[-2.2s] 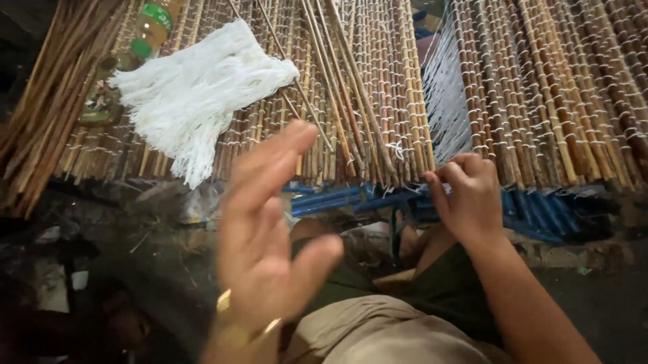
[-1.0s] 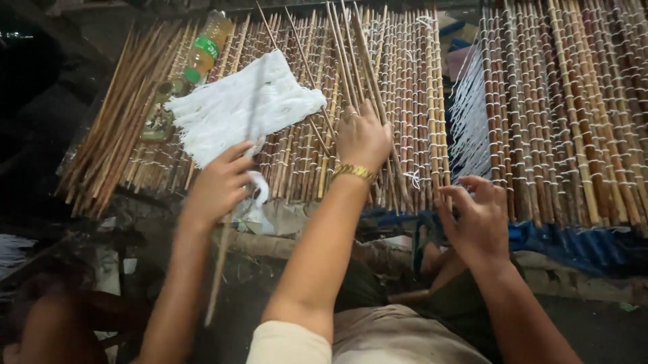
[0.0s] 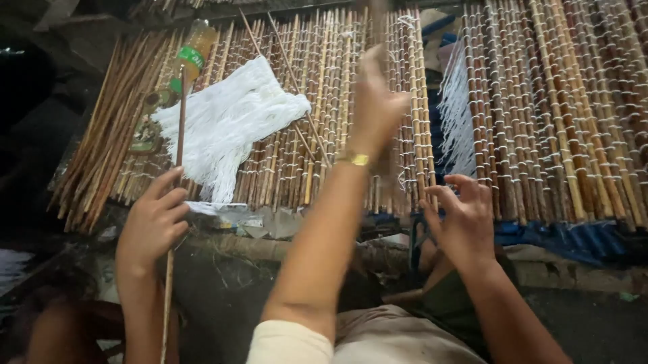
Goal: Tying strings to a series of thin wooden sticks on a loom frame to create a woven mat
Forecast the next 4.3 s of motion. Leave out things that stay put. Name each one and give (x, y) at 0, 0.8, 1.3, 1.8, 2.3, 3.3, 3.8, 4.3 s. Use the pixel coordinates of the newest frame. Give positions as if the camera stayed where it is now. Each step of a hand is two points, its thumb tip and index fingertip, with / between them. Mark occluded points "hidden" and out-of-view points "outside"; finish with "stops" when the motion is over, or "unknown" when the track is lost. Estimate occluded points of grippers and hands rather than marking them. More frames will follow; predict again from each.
bunch of thin wooden sticks: (383, 101) (359, 101) (105, 230) (104, 205) (309, 112) (615, 77) outside (612, 203)
small bundle of white strings: (275, 111) (275, 111) (275, 111) (275, 111) (275, 111) (520, 22) (611, 92) (591, 96)
left hand: (401, 103)/(382, 57) (409, 92)/(396, 92) (89, 215)/(44, 240) (146, 203)/(59, 219) (327, 146)/(300, 104) outside outside (525, 271)/(545, 232)
right hand: (425, 204)/(429, 194) (426, 205)/(433, 192) (425, 204)/(429, 198) (424, 205)/(425, 200) (425, 201)/(425, 195) (438, 214)/(437, 191) (418, 199)/(423, 189) (422, 203)/(423, 199)

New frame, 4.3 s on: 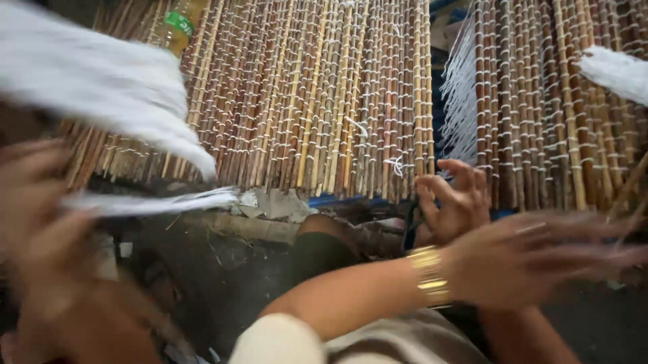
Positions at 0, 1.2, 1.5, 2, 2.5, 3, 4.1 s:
left hand: (528, 260)/(553, 221) (338, 279)/(349, 268) stops
right hand: (423, 187)/(425, 182) (386, 198)/(382, 189) (372, 196)/(387, 190) (375, 195)/(357, 183) (375, 193)/(366, 187) (370, 189)/(364, 187) (371, 187)/(352, 180)

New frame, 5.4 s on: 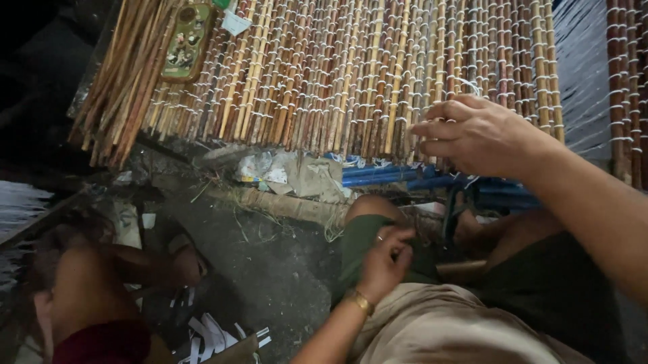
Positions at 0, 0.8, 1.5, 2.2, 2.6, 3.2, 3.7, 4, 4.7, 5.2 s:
left hand: (409, 250)/(415, 235) (418, 172)/(414, 170) (412, 167)/(407, 166) (412, 158)/(410, 161) (417, 158)/(412, 161) (419, 160)/(419, 168) (394, 164)/(393, 165) (398, 163)/(396, 165) stops
right hand: (446, 155)/(417, 148) (454, 145)/(424, 144) (447, 151)/(420, 148) (449, 150)/(426, 149) (454, 147)/(425, 145) (436, 150)/(411, 139) stops

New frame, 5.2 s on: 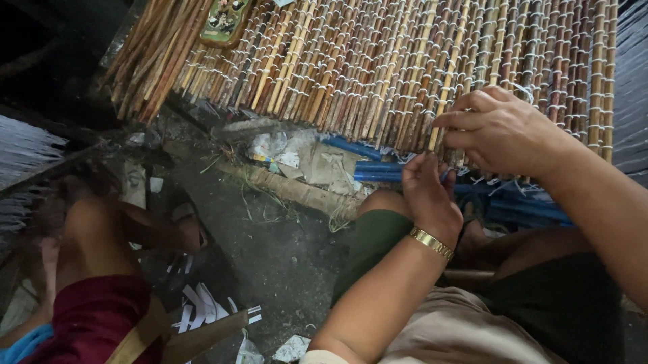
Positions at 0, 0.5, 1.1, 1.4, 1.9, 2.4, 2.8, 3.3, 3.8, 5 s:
left hand: (429, 157)/(424, 158) (430, 159)/(425, 157) (433, 158)/(426, 159) (431, 157)/(427, 161) (425, 159)/(419, 161) (402, 159)/(403, 159) (402, 158)/(404, 160) (400, 159)/(401, 159) (372, 196)/(375, 195) (384, 145)/(380, 147)
right hand: (463, 152)/(444, 144) (465, 149)/(446, 145) (461, 151)/(443, 144) (460, 144)/(425, 135) (445, 150)/(419, 139) (449, 150)/(421, 144) (448, 144)/(422, 139) (427, 143)/(402, 135) (424, 142)/(398, 138) (426, 149)/(393, 134)

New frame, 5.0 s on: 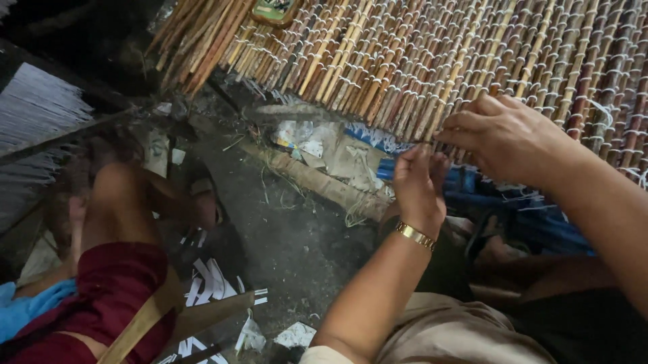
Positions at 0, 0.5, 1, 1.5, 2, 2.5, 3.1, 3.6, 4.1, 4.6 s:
left hand: (426, 146)/(421, 148) (426, 146)/(422, 147) (428, 147)/(423, 148) (417, 142)/(411, 145) (415, 140)/(408, 146) (418, 140)/(414, 144) (411, 145)/(403, 145) (401, 143)/(399, 143) (400, 144)/(397, 142) (380, 177)/(380, 170)
right hand: (471, 156)/(437, 136) (463, 151)/(433, 127) (454, 148)/(422, 129) (469, 144)/(425, 130) (472, 139)/(428, 129) (459, 143)/(425, 133) (446, 141)/(418, 134) (441, 136)/(409, 124) (428, 138)/(398, 125) (438, 129)/(396, 130)

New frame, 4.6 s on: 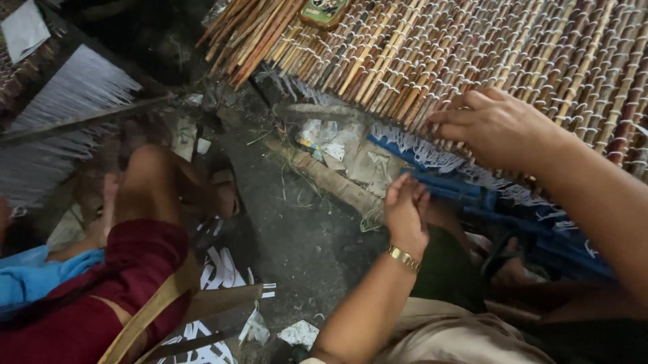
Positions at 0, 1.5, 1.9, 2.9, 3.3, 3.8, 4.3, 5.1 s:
left hand: (408, 181)/(408, 174) (408, 133)/(406, 137) (410, 134)/(409, 137) (399, 125)/(402, 134) (401, 126)/(402, 134) (404, 128)/(405, 134) stops
right hand: (473, 138)/(431, 135) (453, 138)/(415, 127) (465, 127)/(417, 125) (461, 143)/(424, 132) (448, 103)/(417, 100) (446, 107)/(404, 102) (444, 105)/(405, 104) (441, 107)/(405, 104)

